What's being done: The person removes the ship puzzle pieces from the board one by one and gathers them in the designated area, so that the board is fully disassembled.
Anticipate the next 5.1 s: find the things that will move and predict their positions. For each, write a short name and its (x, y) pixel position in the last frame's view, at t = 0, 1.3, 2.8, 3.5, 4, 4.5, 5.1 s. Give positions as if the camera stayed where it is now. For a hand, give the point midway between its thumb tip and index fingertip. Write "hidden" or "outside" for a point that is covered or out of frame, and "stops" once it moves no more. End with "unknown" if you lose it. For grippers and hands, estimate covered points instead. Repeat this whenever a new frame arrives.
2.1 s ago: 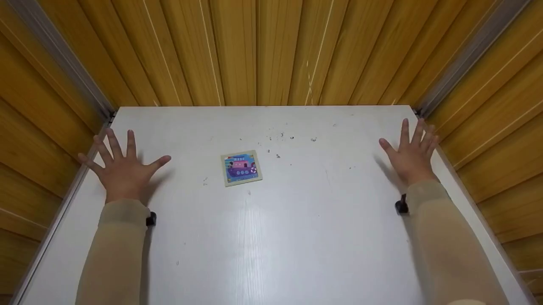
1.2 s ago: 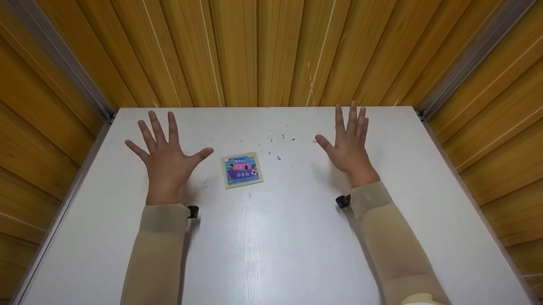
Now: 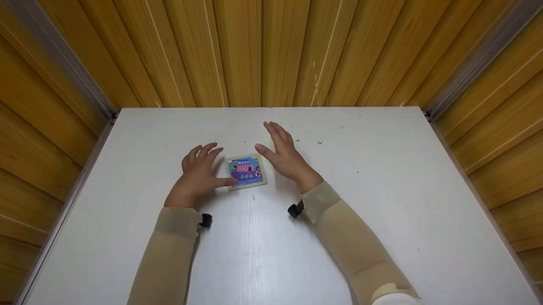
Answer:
left hand: (234, 167) (238, 179) stops
right hand: (265, 135) (246, 170) (242, 175) stops

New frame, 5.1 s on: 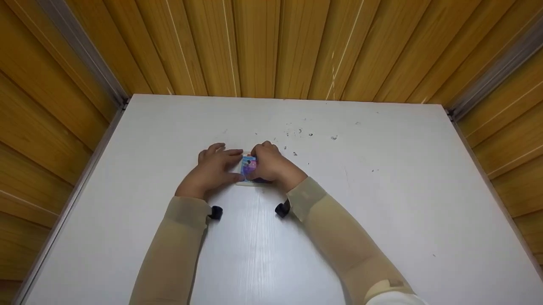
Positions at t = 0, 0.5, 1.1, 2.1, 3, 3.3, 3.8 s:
right hand: (253, 170) (254, 169) (254, 169) (252, 165) (247, 161) stops

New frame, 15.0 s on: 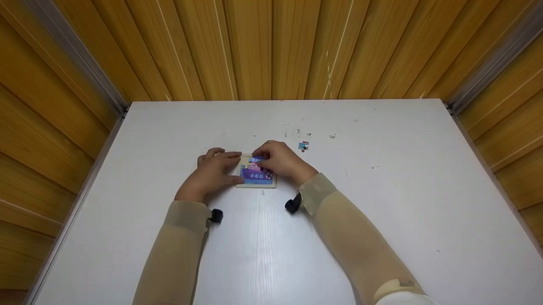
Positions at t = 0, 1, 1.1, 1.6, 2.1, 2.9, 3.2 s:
blue and pink puzzle piece with ship windows: (258, 159) (258, 162) (258, 162) (257, 161) (257, 161) (259, 157) (272, 148)
right hand: (259, 162) (259, 165) (260, 165) (260, 164) (260, 166) (262, 160) (277, 152)

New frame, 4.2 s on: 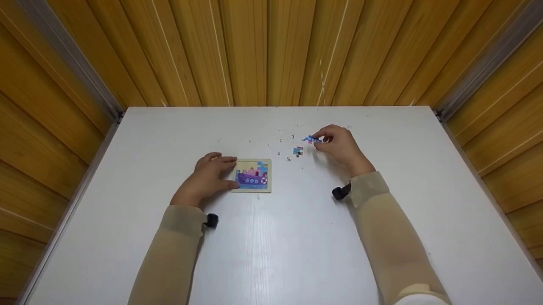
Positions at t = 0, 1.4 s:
blue and pink puzzle piece with ship windows: (312, 140) (316, 150)

